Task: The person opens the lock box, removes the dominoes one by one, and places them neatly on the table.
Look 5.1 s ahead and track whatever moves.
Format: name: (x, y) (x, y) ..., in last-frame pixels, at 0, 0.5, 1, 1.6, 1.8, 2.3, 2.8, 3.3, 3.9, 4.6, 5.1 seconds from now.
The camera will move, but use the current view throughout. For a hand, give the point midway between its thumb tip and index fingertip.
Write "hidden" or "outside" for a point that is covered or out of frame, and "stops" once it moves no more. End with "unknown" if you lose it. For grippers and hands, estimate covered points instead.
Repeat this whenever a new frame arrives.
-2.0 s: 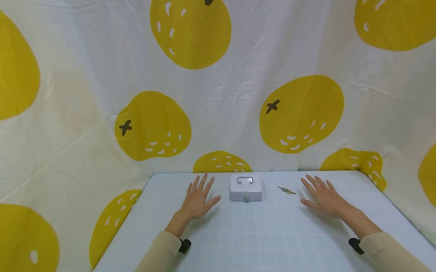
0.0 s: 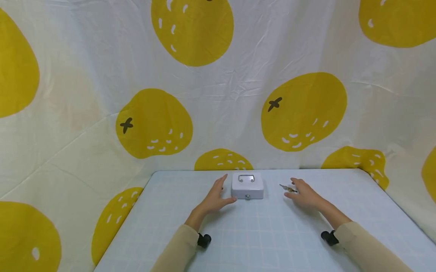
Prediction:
small metal keys on a ring: (288, 188) (287, 187) (285, 187) (284, 186) (284, 186) (284, 186) (284, 186) (283, 188) (274, 191) (269, 195) (265, 196)
right hand: (290, 188) (289, 189) (288, 190) (289, 190) (289, 190) (288, 192) (288, 191) (286, 193) (277, 196) (271, 199) (266, 200)

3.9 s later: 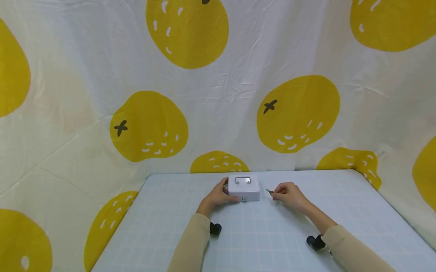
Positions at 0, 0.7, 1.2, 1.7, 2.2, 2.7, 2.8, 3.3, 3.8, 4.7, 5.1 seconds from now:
small metal keys on a ring: (270, 193) (265, 196) (262, 197) (255, 197) (249, 197) (247, 197) stops
right hand: (273, 198) (267, 201) (263, 202) (257, 204) (252, 204) (249, 204) (248, 204) (246, 204) stops

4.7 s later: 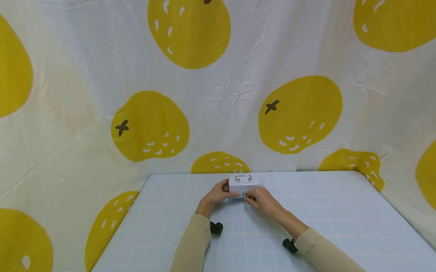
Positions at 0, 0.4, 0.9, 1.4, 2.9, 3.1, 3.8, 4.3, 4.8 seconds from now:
small metal keys on a ring: (246, 196) (246, 196) (246, 196) (246, 196) (246, 198) (246, 200) (244, 202) (245, 200) (244, 207)
right hand: (246, 203) (246, 203) (245, 203) (245, 203) (245, 203) (245, 204) (244, 202) (245, 204) (255, 200)

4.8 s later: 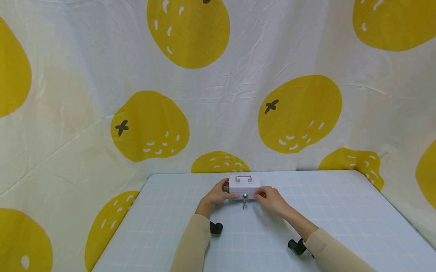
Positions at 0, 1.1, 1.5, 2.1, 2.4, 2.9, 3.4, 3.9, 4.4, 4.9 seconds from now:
right hand: (255, 199) (257, 187) (254, 187) (254, 187) (255, 187) (254, 186) (254, 184) (254, 182) (254, 177) (254, 173)

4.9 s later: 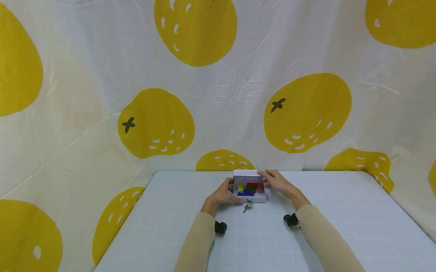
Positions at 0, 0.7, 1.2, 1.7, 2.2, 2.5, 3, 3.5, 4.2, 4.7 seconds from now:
right hand: (259, 173) (259, 169) (260, 169) (262, 167) (263, 168) (263, 167) (264, 169) (266, 173) (261, 179) (251, 185)

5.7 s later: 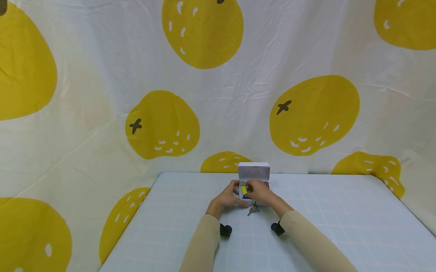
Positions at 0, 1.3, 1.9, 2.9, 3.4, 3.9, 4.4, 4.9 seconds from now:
yellow domino: (244, 190) (242, 189) (244, 187) (257, 185) (266, 186) (273, 188) (277, 192) (277, 194)
right hand: (245, 194) (241, 195) (243, 191) (257, 190) (265, 190) (272, 192) (277, 196) (276, 198)

